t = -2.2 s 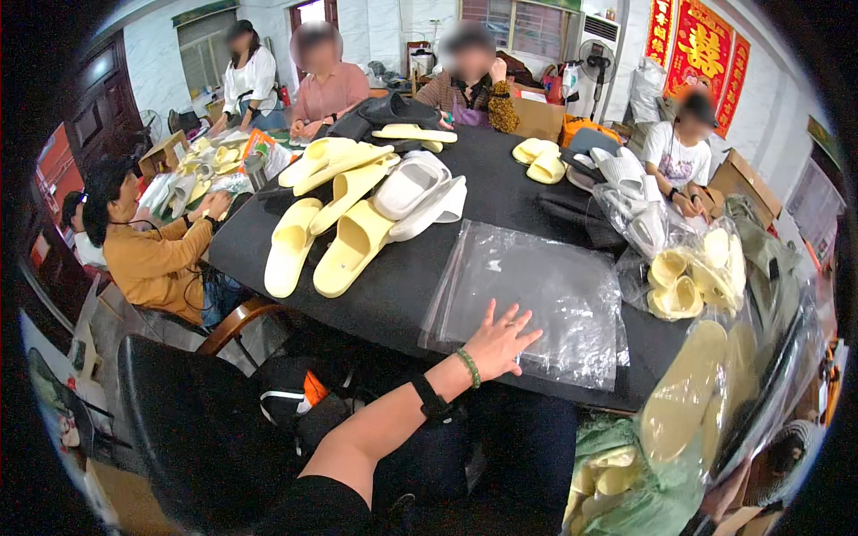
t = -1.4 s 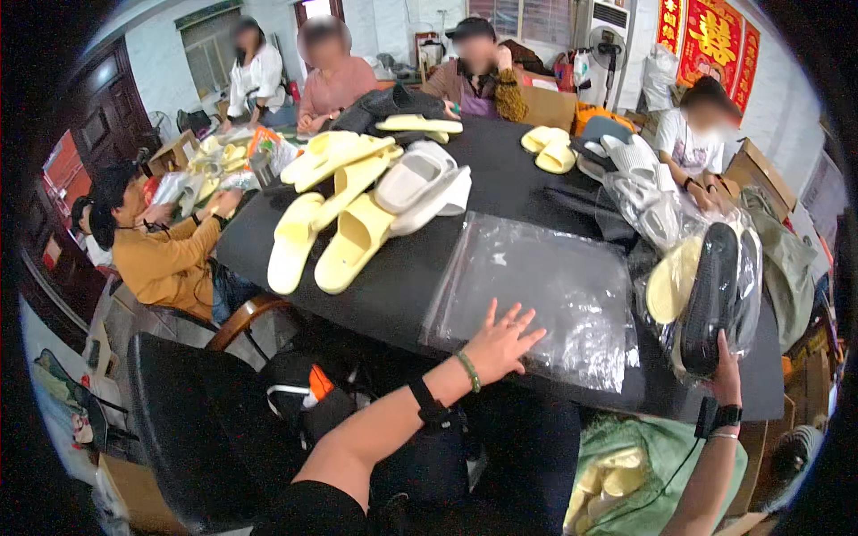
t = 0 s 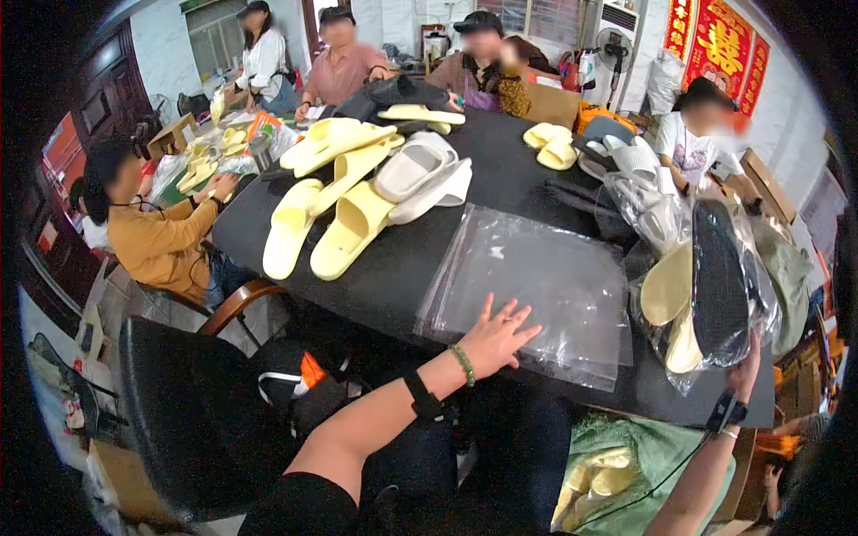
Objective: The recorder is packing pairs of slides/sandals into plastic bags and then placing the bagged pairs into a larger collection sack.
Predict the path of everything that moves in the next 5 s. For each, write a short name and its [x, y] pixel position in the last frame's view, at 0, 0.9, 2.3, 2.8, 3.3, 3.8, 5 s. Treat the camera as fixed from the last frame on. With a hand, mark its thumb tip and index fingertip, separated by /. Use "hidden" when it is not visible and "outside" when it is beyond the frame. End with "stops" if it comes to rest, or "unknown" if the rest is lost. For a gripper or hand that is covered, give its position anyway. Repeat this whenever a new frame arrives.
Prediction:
pair of black slides: [720, 281] [528, 293] [524, 281] [530, 288] [525, 278] [535, 283] [520, 285]
clear plastic bag: [724, 284] [539, 300] [536, 288] stops
left hand: [514, 366]/[538, 328] [518, 364]/[524, 340] [516, 369]/[515, 337] [517, 364]/[519, 334] [514, 367]/[520, 330] [514, 364]/[507, 331] [508, 332]/[499, 300]
right hand: [749, 332]/[741, 320] [617, 348]/[602, 320] [623, 354]/[616, 348] [615, 306]/[627, 292] [616, 291]/[618, 270] [615, 304]/[616, 282] [566, 343]/[604, 282]

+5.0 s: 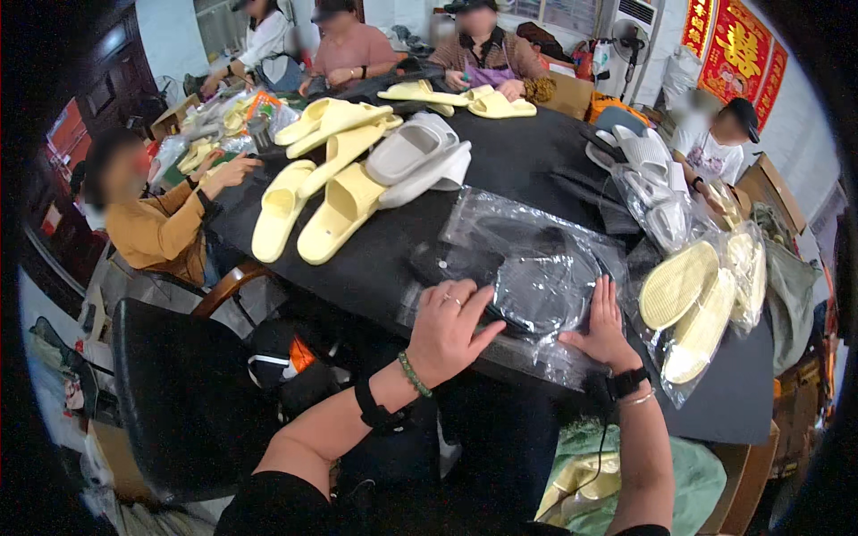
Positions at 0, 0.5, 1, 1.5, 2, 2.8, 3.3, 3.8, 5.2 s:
left hand: [497, 328]/[488, 294] [476, 244]/[458, 231] [491, 202]/[481, 204] [494, 193]/[481, 173] [475, 240]/[483, 231] [460, 132]/[460, 107] [459, 245]/[464, 222] [395, 60]/[367, 30] [486, 267]/[532, 245]

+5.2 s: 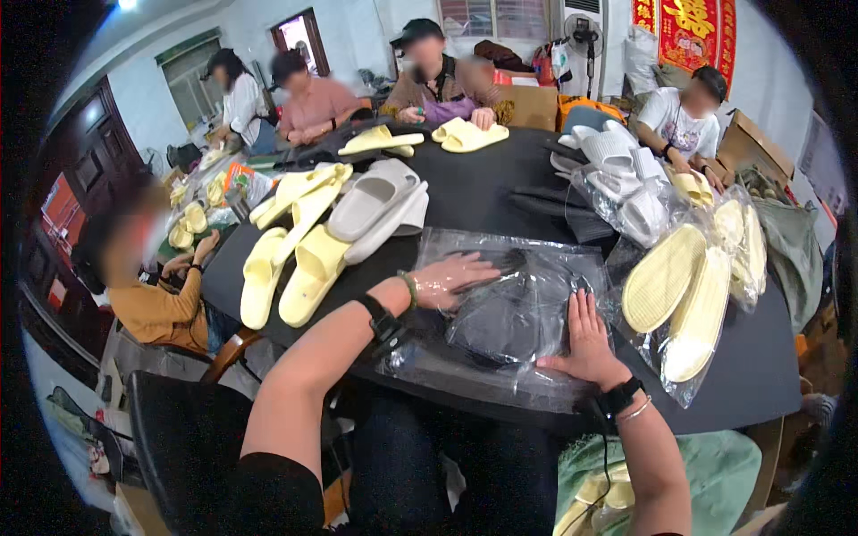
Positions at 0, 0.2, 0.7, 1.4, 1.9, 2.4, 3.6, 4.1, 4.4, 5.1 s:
pair of black slides: [503, 308] [499, 311] [504, 304] [499, 311] [480, 311] [450, 293] [288, 206] [428, 300] [434, 314] [445, 292]
clear plastic bag: [507, 314] [504, 314] [511, 308] [504, 313] [498, 314] [484, 306] [495, 308] [532, 318] [522, 322] [532, 321]
left hand: [457, 302]/[497, 272] [484, 309]/[511, 283] [470, 299]/[496, 293] [461, 307]/[495, 291] [454, 299]/[467, 292] [427, 299]/[442, 286] [282, 213]/[288, 192] [432, 298]/[449, 290] [437, 309]/[450, 301] [452, 293]/[467, 281]

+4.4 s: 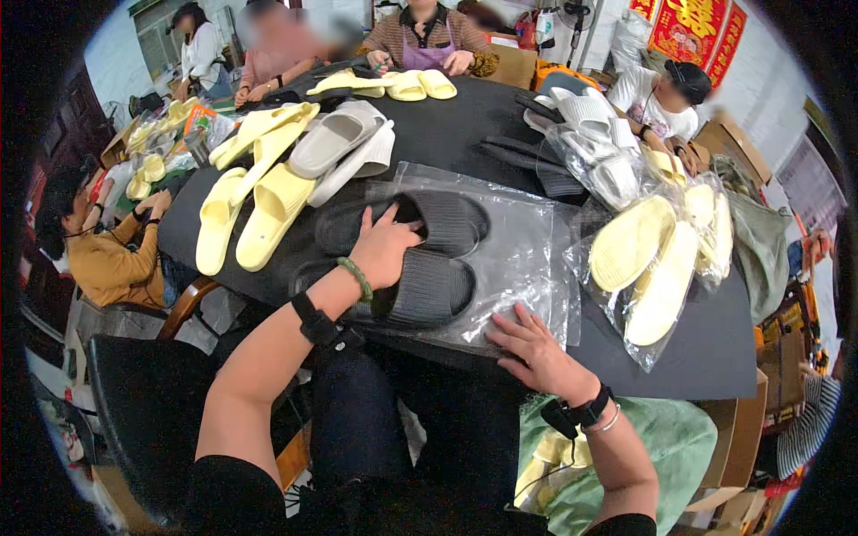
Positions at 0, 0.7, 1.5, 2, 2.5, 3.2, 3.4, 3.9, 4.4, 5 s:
pair of black slides: [399, 257] [412, 234] [443, 260] [442, 259] [450, 260] [452, 254] [445, 250] [441, 249] [390, 240] [287, 105]
clear plastic bag: [496, 268] [500, 271] [493, 257] [483, 258] [464, 256] stops
left hand: [403, 252]/[416, 245] [420, 236]/[435, 226] [447, 262]/[461, 232] [441, 259]/[453, 235] [462, 258]/[467, 223] [455, 252]/[458, 239] [450, 250]/[451, 230] [438, 244]/[445, 234] [393, 231]/[399, 219] [291, 134]/[286, 122]
right hand: [506, 362]/[492, 333] [553, 264]/[567, 228] [515, 311]/[543, 265] [517, 332]/[542, 289] stops

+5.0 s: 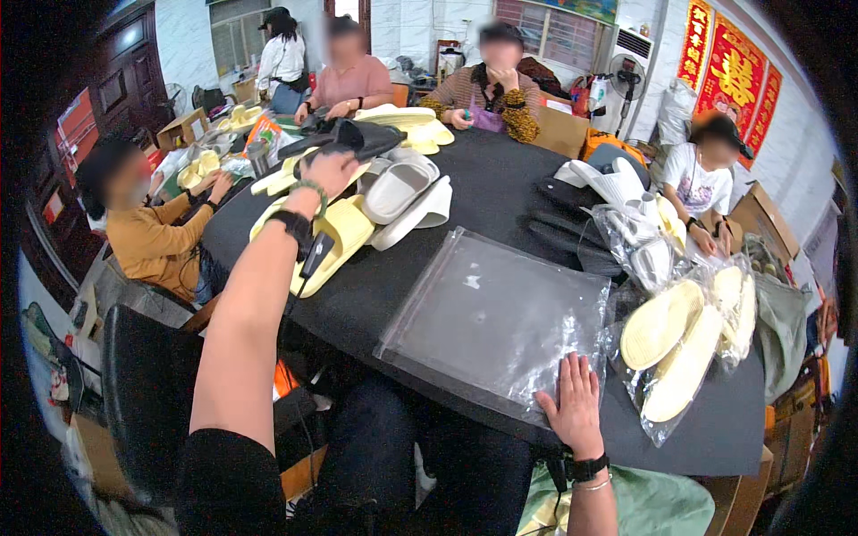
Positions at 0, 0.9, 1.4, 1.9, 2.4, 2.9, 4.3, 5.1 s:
left hand: [350, 169]/[346, 156] [465, 381]/[473, 342] [465, 387]/[476, 344] [466, 388]/[481, 360] [477, 389]/[483, 358] [489, 373]/[496, 344] stops
right hand: [539, 394]/[568, 360] [539, 393]/[567, 358] [541, 392]/[570, 360] [543, 390]/[570, 358] [545, 391]/[570, 359] [553, 390]/[573, 359] [711, 368]/[730, 375] [692, 370]/[679, 365]

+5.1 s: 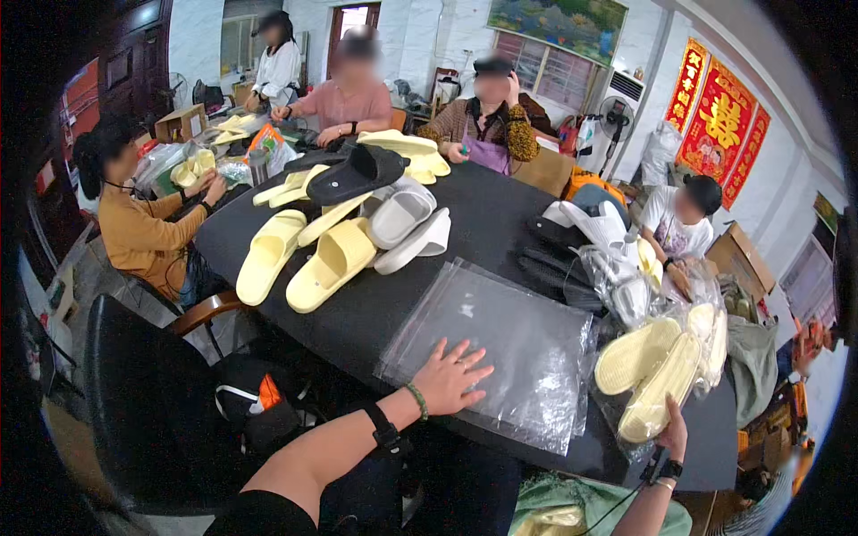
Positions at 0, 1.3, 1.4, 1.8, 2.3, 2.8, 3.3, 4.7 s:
bagged pair of yellow slides: [650, 373] [491, 317] [491, 317] [506, 338] [511, 347] [514, 345] [500, 349] [507, 349]
left hand: [483, 392]/[490, 365] [480, 392]/[488, 364] [481, 392]/[488, 364] [479, 395]/[481, 373] [478, 397]/[479, 372] [481, 394]/[483, 368] [407, 312]/[407, 309] [424, 255]/[430, 262]
right hand: [671, 397]/[659, 394] [552, 401]/[567, 361] [557, 391]/[567, 360] [573, 412]/[577, 411] [582, 385]/[592, 366] [569, 353]/[582, 336] [557, 360]/[573, 345] [579, 341]/[595, 327]

